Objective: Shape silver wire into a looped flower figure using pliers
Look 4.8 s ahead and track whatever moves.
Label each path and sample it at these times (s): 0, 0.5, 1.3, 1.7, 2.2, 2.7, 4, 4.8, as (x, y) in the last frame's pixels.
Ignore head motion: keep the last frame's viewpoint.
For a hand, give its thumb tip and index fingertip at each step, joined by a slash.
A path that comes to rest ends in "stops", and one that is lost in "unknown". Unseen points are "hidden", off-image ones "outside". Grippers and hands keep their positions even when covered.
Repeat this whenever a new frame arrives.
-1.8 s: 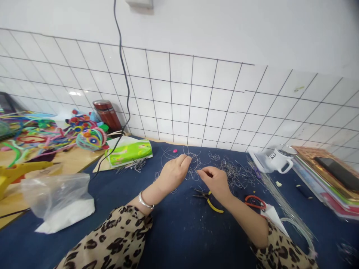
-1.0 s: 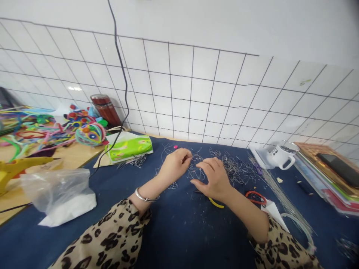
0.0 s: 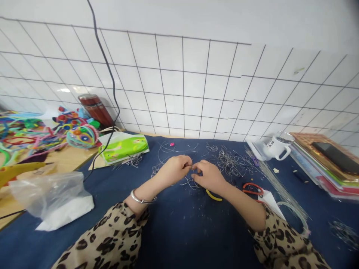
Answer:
looped silver wire flower: (191, 178) (187, 191) (187, 193) (187, 190) (190, 191) (192, 195) stops
left hand: (187, 167)/(191, 168) (185, 181)/(189, 183) (170, 191)/(175, 190) (174, 190)/(177, 189) (178, 196)/(180, 194) (184, 204)/(184, 203) (181, 205)/(183, 206) (141, 171)/(142, 170)
right hand: (194, 176)/(193, 170) (193, 187)/(190, 185) (189, 189)/(185, 186) (193, 188)/(189, 184) (203, 200)/(197, 190) (208, 209)/(203, 207) (202, 212)/(195, 197) (203, 216)/(194, 212)

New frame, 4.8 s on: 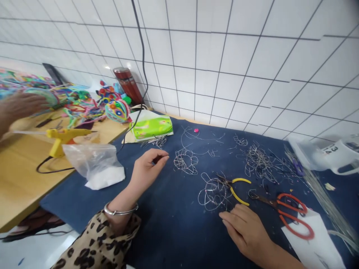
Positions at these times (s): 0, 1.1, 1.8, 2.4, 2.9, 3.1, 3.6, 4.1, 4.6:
looped silver wire flower: (186, 162) (185, 162) (184, 174) (183, 175) (181, 168) (181, 173) (181, 178) (183, 188) (189, 184)
left hand: (166, 158)/(168, 156) (176, 158)/(179, 157) (174, 163)/(175, 160) (174, 165)/(173, 161) (165, 161)/(167, 159) (164, 162)/(165, 160) (165, 168)/(167, 166) (174, 173)/(176, 171) (177, 175)/(182, 172)
right hand: (229, 223)/(220, 216) (228, 221)/(219, 217) (227, 224)/(219, 220) (228, 227)/(221, 222) (230, 226)/(222, 222) (229, 218)/(220, 211) (190, 174)/(190, 164) (190, 179)/(186, 170) (192, 175)/(191, 174)

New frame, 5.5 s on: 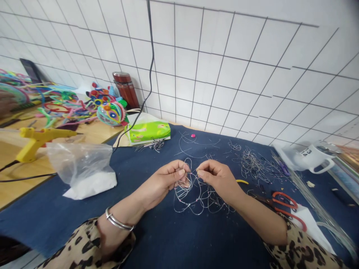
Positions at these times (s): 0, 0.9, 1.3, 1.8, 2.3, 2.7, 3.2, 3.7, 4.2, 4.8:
looped silver wire flower: (188, 188) (190, 186) (189, 186) (191, 185) (191, 185) (192, 187) (191, 187) (189, 183) (197, 168) (220, 160)
left hand: (186, 171)/(189, 170) (187, 171)/(189, 172) (187, 172)/(188, 171) (186, 172)/(186, 169) (185, 169)/(183, 163) (185, 171)/(187, 172) (186, 171)/(184, 176) (180, 164)/(180, 168) (188, 157)/(188, 158) (217, 151)/(216, 154)
right hand: (200, 173)/(199, 174) (200, 172)/(199, 173) (200, 171)/(199, 174) (200, 170)/(199, 174) (200, 171)/(200, 173) (200, 172)/(199, 174) (201, 170)/(199, 173) (209, 167)/(207, 170) (235, 171)/(231, 173) (238, 176)/(235, 179)

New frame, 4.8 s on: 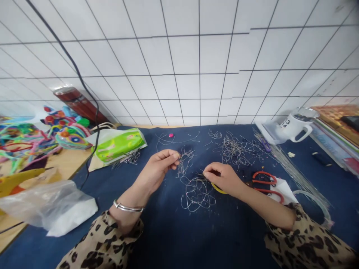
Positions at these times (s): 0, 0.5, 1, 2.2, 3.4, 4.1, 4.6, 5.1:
looped silver wire flower: (197, 194) (197, 194) (194, 192) (193, 191) (190, 191) (194, 194) (197, 172) (188, 168)
looped silver wire flower: (185, 163) (173, 161) (166, 172) (149, 169) (162, 175) (162, 177) (159, 176) (157, 171)
left hand: (179, 156)/(179, 157) (162, 158)/(163, 158) (156, 176)/(158, 174) (143, 175)/(142, 174) (157, 176)/(159, 180) (159, 177)/(159, 180) (155, 177)/(156, 178) (158, 181)/(161, 181)
right hand: (207, 173)/(206, 177) (205, 174)/(202, 177) (198, 190)/(200, 180) (196, 185)/(187, 183) (188, 183)/(187, 182) (190, 179)/(190, 180) (199, 160)/(202, 162) (191, 165)/(195, 169)

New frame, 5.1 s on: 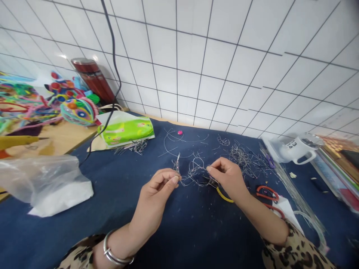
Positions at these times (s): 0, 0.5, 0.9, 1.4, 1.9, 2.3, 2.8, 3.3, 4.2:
looped silver wire flower: (196, 170) (189, 168) (190, 168) (194, 173) (203, 174) (196, 176) (197, 179) (193, 177) (190, 172)
looped silver wire flower: (177, 168) (180, 167) (184, 168) (187, 173) (195, 175) (191, 175) (193, 176) (188, 174) (185, 171)
left hand: (178, 179)/(180, 179) (185, 184)/(187, 184) (188, 188)/(191, 184) (189, 190)/(188, 184) (189, 191)/(189, 187) (187, 192)/(185, 186) (187, 188)/(185, 185) (185, 183)/(184, 182) (186, 184)/(187, 188)
right hand: (209, 168)/(212, 173) (196, 181)/(195, 184) (195, 187)/(192, 186) (193, 197)/(188, 186) (194, 206)/(188, 193) (196, 202)/(188, 187) (237, 167)/(229, 164) (248, 171)/(245, 170) (210, 191)/(203, 190)

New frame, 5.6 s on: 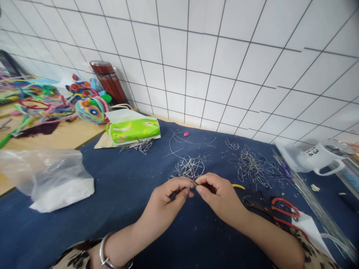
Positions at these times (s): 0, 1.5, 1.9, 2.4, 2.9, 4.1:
looped silver wire flower: (192, 168) (193, 172) (192, 175) (188, 176) (191, 176) (195, 186)
looped silver wire flower: (185, 169) (186, 171) (186, 175) (182, 175) (185, 175) (191, 185)
short piece of binding wire: (194, 184) (191, 192) (188, 193) (188, 200) (185, 201) (195, 205)
left hand: (189, 190)/(195, 187) (188, 193)/(185, 194) (174, 189)/(181, 188) (180, 204)/(185, 205) (177, 213)/(175, 210) (188, 198)/(188, 205)
right hand: (200, 188)/(195, 189) (196, 195)/(193, 196) (195, 196)/(196, 199) (195, 202)/(204, 203) (200, 196)/(210, 199) (197, 200)/(207, 212)

